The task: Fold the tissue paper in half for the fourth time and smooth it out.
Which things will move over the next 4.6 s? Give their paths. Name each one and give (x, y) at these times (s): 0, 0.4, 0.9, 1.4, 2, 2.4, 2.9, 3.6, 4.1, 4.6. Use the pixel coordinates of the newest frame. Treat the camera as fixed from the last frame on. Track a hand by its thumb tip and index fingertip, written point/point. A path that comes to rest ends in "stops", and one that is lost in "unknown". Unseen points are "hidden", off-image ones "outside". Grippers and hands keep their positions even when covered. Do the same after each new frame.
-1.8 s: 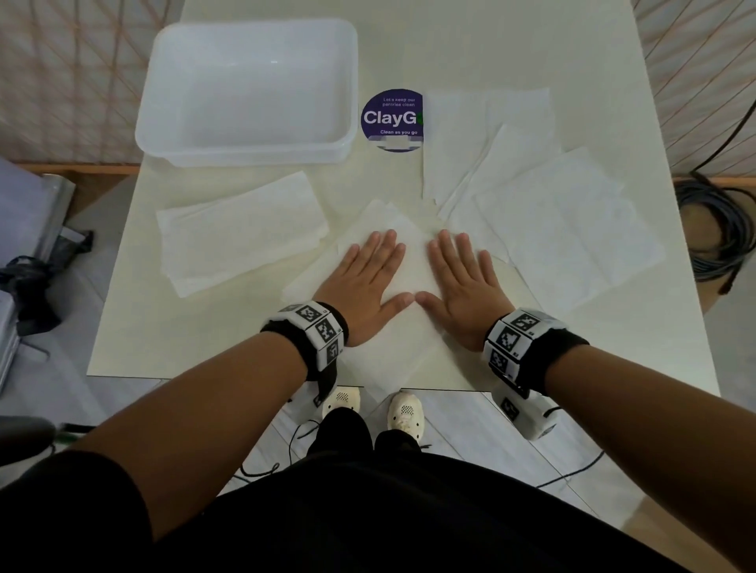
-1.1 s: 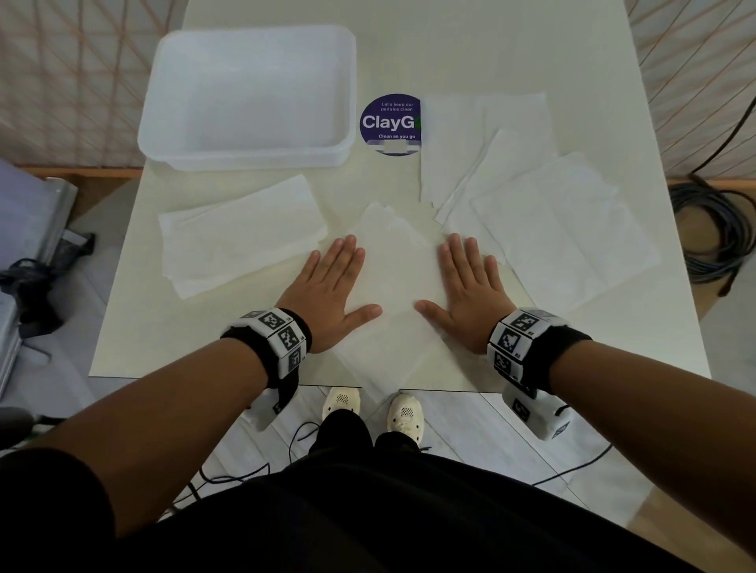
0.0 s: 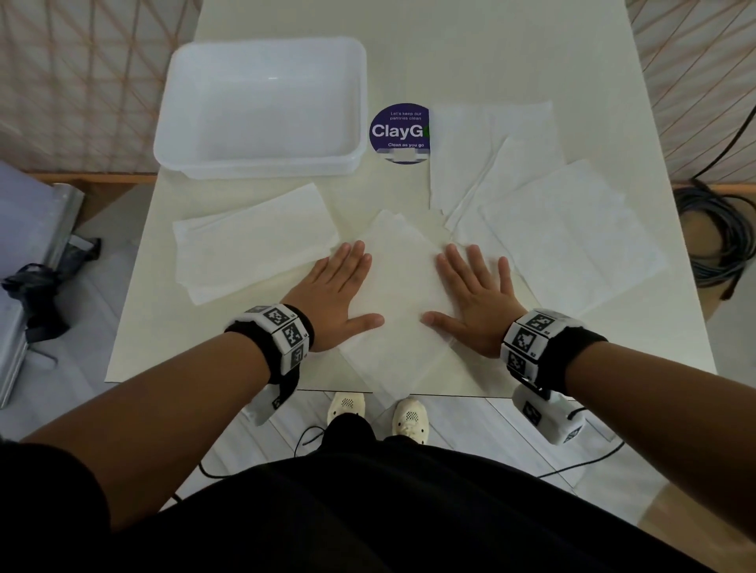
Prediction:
white tissue sheet: (404, 292) (408, 288) (406, 259) (271, 237) (265, 236) (257, 235) (248, 241) stops
white tissue sheet: (396, 347) (396, 347) (396, 347) (396, 347) (396, 347) (366, 293) (366, 286) (391, 280) (396, 293) (392, 309)
left hand: (381, 317)/(367, 254) (387, 313)/(374, 240) (396, 235)/(389, 230) (267, 208)/(263, 215) (259, 217)/(249, 225) (257, 218)/(247, 220) (334, 232)/(327, 207) (358, 234)/(334, 234) (341, 282)/(348, 274) (284, 297)/(330, 282)
right hand: (426, 311)/(441, 255) (443, 262)/(443, 243) (425, 229)/(424, 214) (389, 256)/(410, 214) (394, 252)/(421, 213) (404, 242)/(418, 221) (410, 225)/(417, 223) (456, 243)/(468, 243) (466, 282)/(464, 277) (486, 286)/(454, 289)

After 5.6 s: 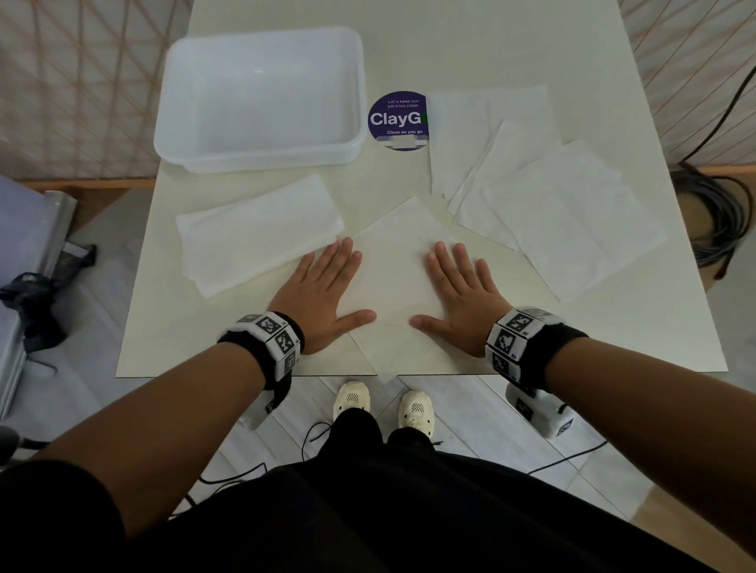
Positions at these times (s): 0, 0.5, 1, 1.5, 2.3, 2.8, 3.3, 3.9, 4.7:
white tissue sheet: (393, 281) (393, 281) (409, 287) (410, 279) (275, 224) (275, 221) (258, 231) stops
white tissue sheet: (399, 225) (399, 225) (399, 225) (399, 225) (399, 225) (394, 291) (408, 241) (403, 259) (408, 258)
left hand: (371, 311)/(355, 251) (375, 312)/(359, 247) (406, 265)/(410, 247) (405, 252)/(405, 253) (269, 195)/(264, 195) (275, 202)/(260, 185) (363, 284)/(367, 277) (365, 275)/(364, 253) (344, 232)/(335, 227)
right hand: (414, 318)/(430, 253) (424, 280)/(437, 237) (423, 276)/(431, 253) (417, 251)/(425, 250) (376, 242)/(361, 217) (380, 228)/(381, 222) (431, 194)/(434, 196) (427, 278)/(420, 237) (454, 231)/(461, 217)

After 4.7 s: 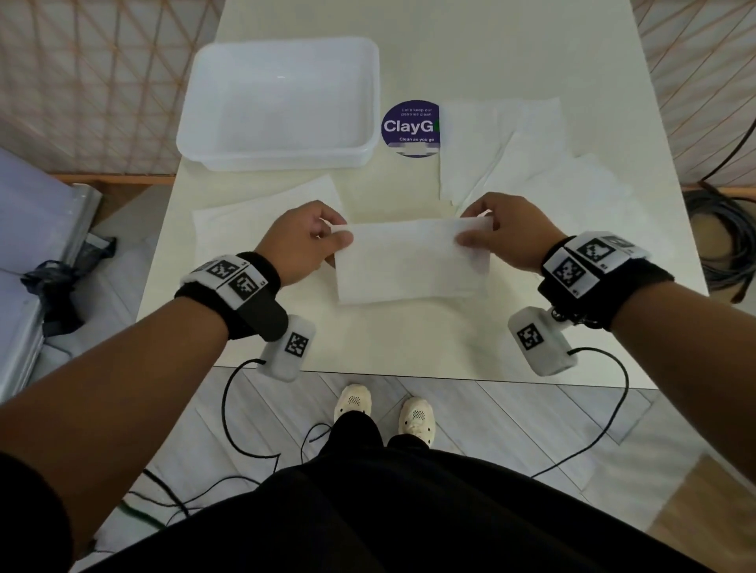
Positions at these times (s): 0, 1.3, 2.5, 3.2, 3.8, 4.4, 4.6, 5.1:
white tissue sheet: (411, 260) (406, 289) (415, 284) (414, 267) (403, 232) (314, 209) (287, 210) (278, 217)
white tissue sheet: (591, 207) (591, 207) (591, 207) (591, 207) (562, 221) (495, 258) (445, 275) (429, 285)
white tissue sheet: (517, 168) (517, 168) (517, 168) (517, 168) (494, 214) (460, 200) (448, 195) (416, 182)
left hand: (350, 233)/(342, 227) (403, 299)/(403, 254) (421, 302)/(403, 271) (409, 242)/(411, 250) (418, 212)/(412, 213) (328, 170)/(323, 170) (286, 182)/(279, 185) (277, 195)/(272, 199)
right hand: (458, 237)/(466, 223) (407, 303)/(414, 257) (435, 268)/(442, 262) (464, 251)/(449, 254) (522, 197)/(473, 176) (440, 211)/(427, 199) (394, 233)/(380, 215) (377, 245)/(363, 225)

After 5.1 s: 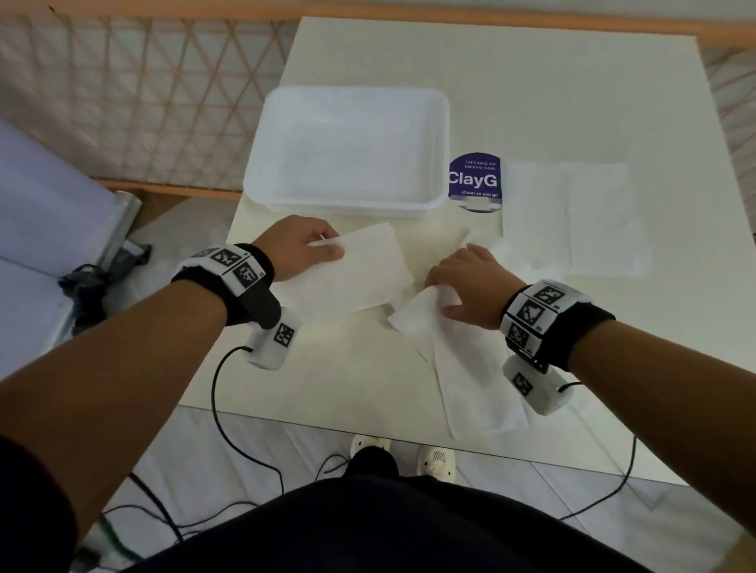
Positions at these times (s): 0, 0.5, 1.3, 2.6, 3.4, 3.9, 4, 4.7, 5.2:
white tissue sheet: (490, 352) (478, 358) (495, 361) (525, 347) (512, 353) (500, 340) (497, 339) (489, 306) (501, 297)
left hand: (343, 250)/(337, 251) (340, 254)/(331, 252) (344, 265)/(332, 236) (496, 359)/(472, 344) (443, 295)/(457, 295) (471, 300)/(475, 277) (472, 308)/(474, 289) (444, 269)/(441, 254) (455, 266)/(451, 250)
right hand: (439, 305)/(425, 282) (438, 313)/(413, 277) (450, 323)/(438, 297) (528, 271)/(525, 268) (504, 293)/(498, 301) (513, 342)/(520, 327) (513, 344)/(520, 330) (540, 298)/(550, 291) (564, 287)/(567, 277)

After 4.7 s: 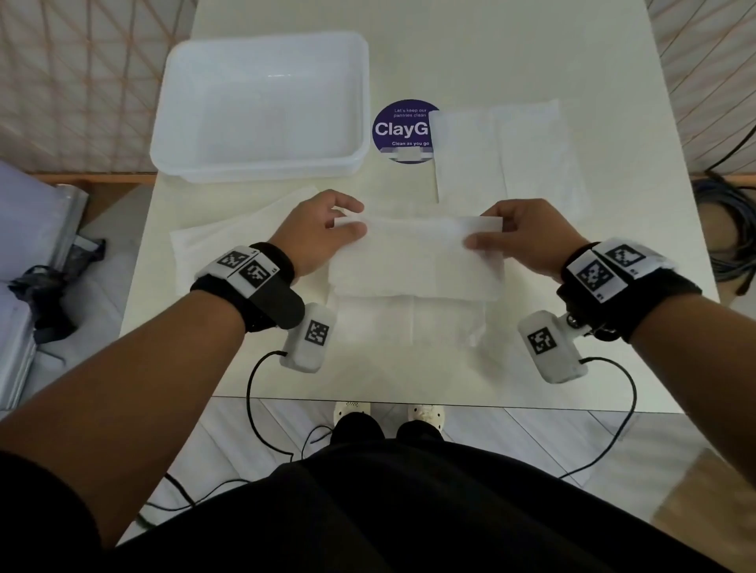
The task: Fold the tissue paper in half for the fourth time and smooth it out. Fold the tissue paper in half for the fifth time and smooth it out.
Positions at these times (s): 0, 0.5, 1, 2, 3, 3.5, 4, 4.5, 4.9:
white tissue sheet: (416, 258) (422, 246) (431, 278) (440, 290) (436, 290) (428, 255) (273, 232) stops
white tissue sheet: (408, 319) (408, 319) (408, 319) (408, 319) (408, 319) (408, 319) (408, 319) (393, 266) (392, 262)
left hand: (365, 224)/(362, 209) (367, 217)/(364, 201) (384, 260)/(374, 241) (427, 315)/(415, 257) (412, 320)/(394, 245) (407, 238)/(399, 238) (264, 210)/(260, 213) (269, 225)/(248, 219) (272, 229)/(252, 197)
right hand: (464, 243)/(476, 236) (483, 228)/(489, 219) (483, 257)/(493, 246) (461, 316)/(470, 255) (472, 258)/(473, 245) (438, 216)/(442, 213) (386, 219)/(386, 187) (384, 221)/(389, 198) (392, 201)/(394, 199)

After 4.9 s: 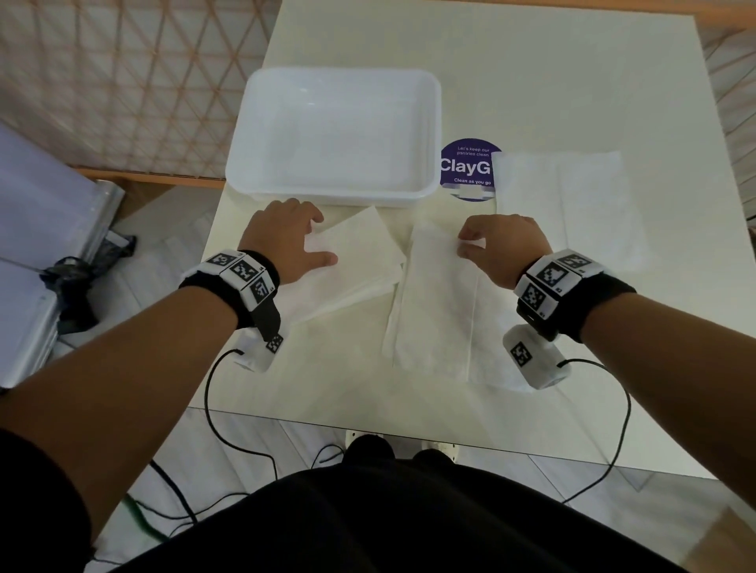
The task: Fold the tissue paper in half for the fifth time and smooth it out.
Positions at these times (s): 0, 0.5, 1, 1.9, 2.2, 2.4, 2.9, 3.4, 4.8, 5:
white tissue sheet: (340, 260) (325, 269) stops
white tissue sheet: (470, 305) (498, 272) (516, 283) (543, 297) (543, 285) (521, 279) (502, 288) (499, 294) (496, 318) (496, 318)
left hand: (337, 255)/(320, 221) (452, 288)/(439, 258) (455, 248)/(449, 241) (497, 288)/(484, 250) (482, 267)/(470, 267) (460, 249)/(451, 248) (440, 256)/(433, 262) (438, 258)/(426, 271) (489, 328)/(486, 281) (489, 338)/(477, 282)
right hand: (460, 239)/(461, 237) (522, 218)/(529, 221) (576, 265)/(571, 259) (613, 264)/(588, 268) (586, 253)/(599, 248) (575, 249)/(589, 224) (562, 267)/(567, 249) (556, 276)/(562, 253) (504, 331)/(503, 283) (514, 343)/(518, 286)

